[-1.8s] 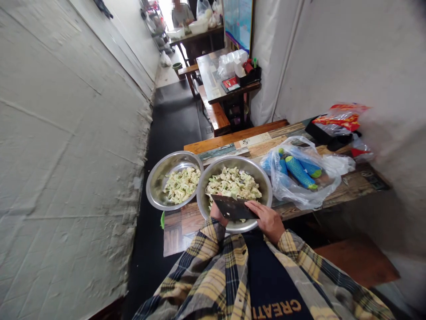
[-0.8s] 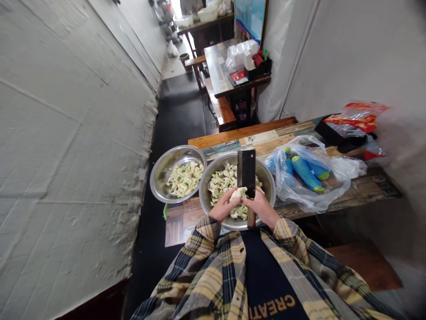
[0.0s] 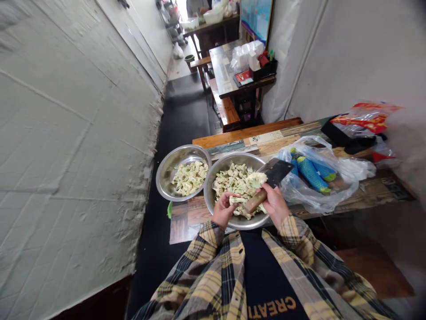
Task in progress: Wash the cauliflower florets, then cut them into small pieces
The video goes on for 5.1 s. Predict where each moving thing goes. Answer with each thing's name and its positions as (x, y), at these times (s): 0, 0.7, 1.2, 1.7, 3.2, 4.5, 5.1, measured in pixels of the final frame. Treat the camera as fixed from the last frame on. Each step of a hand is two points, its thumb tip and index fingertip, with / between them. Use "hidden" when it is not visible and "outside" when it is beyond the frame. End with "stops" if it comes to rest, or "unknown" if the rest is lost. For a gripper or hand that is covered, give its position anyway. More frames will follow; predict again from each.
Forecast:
cleaver with wooden handle: (273, 175) (254, 175) (243, 180) (240, 195) (233, 201) (259, 177) (263, 182)
large cauliflower floret: (236, 199) (228, 202) (219, 197) (220, 191) (224, 196) hidden hidden
left hand: (241, 204)/(236, 196) (227, 207)/(227, 195) (222, 198)/(221, 194) (221, 193)/(219, 186) (227, 199)/(226, 193) unknown
right hand: (259, 183)/(261, 184) (247, 196)/(251, 193) (250, 198)/(249, 198) (252, 216)/(253, 222) (250, 217)/(241, 207) (261, 197)/(262, 205) (268, 202)/(265, 207)

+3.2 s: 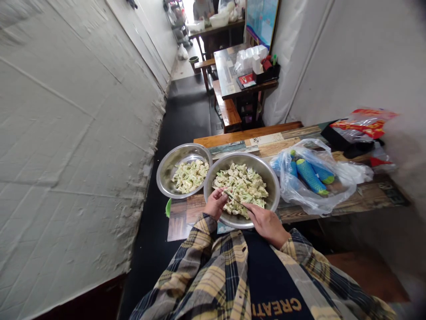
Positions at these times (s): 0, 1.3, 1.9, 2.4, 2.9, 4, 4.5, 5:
cleaver with wooden handle: (233, 198) (260, 176) (264, 181) (250, 183) (244, 183) (194, 195) (182, 191) (172, 185)
green-stemmed cauliflower floret: hidden hidden hidden (231, 190) (230, 185) hidden (181, 179) hidden
right hand: (250, 214)/(241, 205) (261, 195)/(261, 203) (267, 200)/(265, 205) (258, 200)/(255, 203) (255, 202)/(251, 198) (221, 208)/(208, 196) (205, 205)/(193, 193) (194, 195)/(185, 186)

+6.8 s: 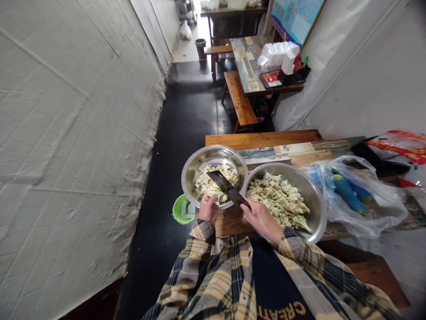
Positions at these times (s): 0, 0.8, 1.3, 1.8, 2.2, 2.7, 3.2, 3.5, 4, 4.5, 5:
cleaver with wooden handle: (223, 184) (217, 208) (217, 207) (216, 191) (213, 191) (225, 178) (221, 189) (222, 191) (220, 189) (226, 180) (220, 188)
right hand: (242, 205)/(237, 201) (249, 214)/(235, 205) (249, 216)/(234, 206) (240, 207)/(232, 200) (234, 204)/(228, 198) (241, 196)/(237, 192) (245, 213)/(236, 204) (244, 213)/(236, 205) (240, 209)/(233, 202) (241, 200)/(238, 202) (238, 208)/(233, 209)

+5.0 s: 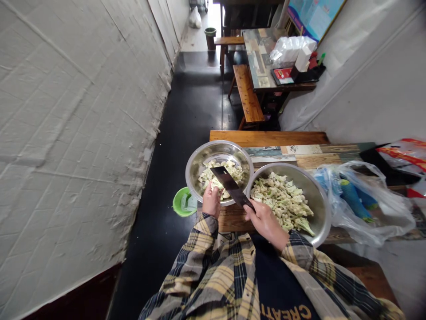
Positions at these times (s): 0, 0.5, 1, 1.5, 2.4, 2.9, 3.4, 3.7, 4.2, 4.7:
cleaver with wooden handle: (228, 184) (228, 186) (224, 186) (227, 181) (299, 187) (327, 199) (325, 200) (329, 200) (338, 201) (346, 205)
small cauliflower floret: hidden hidden hidden hidden hidden hidden (274, 194) (282, 199) (275, 195) hidden
left hand: (219, 185)/(217, 178) (221, 187)/(221, 180) (220, 189)/(218, 180) (219, 189)/(219, 183) (221, 180)/(219, 178) (265, 199)/(265, 197) (276, 198)/(272, 194) (288, 203)/(277, 197) (279, 191)/(276, 193) (292, 205)/(290, 202)
right hand: (246, 206)/(241, 206) (246, 208)/(240, 201) (244, 207)/(236, 199) (242, 199)/(237, 197) (298, 205)/(296, 208) (325, 217)/(318, 219) (330, 219)/(321, 221) (333, 219)/(325, 221) (341, 219)/(335, 223) (352, 225)/(341, 226)

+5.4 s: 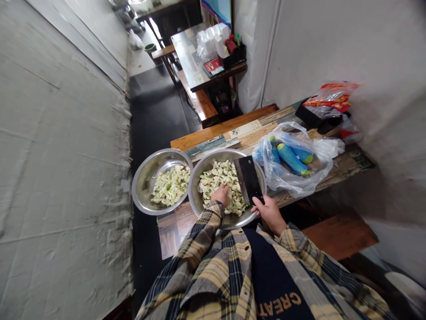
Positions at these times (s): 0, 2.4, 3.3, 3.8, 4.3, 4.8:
cleaver with wooden handle: (248, 180) (249, 171) (264, 175) (228, 196) (218, 199) (232, 178)
white cauliflower floret: hidden hidden (237, 192) (215, 196) (215, 201) (215, 207)
right hand: (252, 197)/(252, 199) (253, 189)/(253, 193) (266, 195)/(265, 198) (246, 209)/(238, 201) (244, 210)/(233, 202) (239, 197)/(240, 199)

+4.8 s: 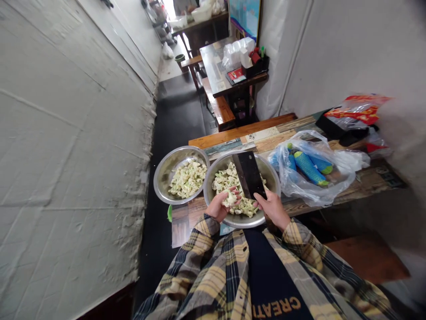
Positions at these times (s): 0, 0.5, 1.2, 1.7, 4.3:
cleaver with wooden handle: (249, 175) (235, 173) (214, 172) (198, 172) (162, 190)
white cauliflower floret: (231, 199) (223, 199) (207, 195) (192, 198) hidden
left hand: (229, 193)/(235, 188) (220, 199)/(223, 188) (201, 197)/(203, 200) (183, 200)/(188, 194) unknown
right hand: (255, 193)/(254, 196) (235, 199)/(236, 193) (208, 198)/(212, 192) (195, 191)/(200, 190) (183, 199)/(175, 193)

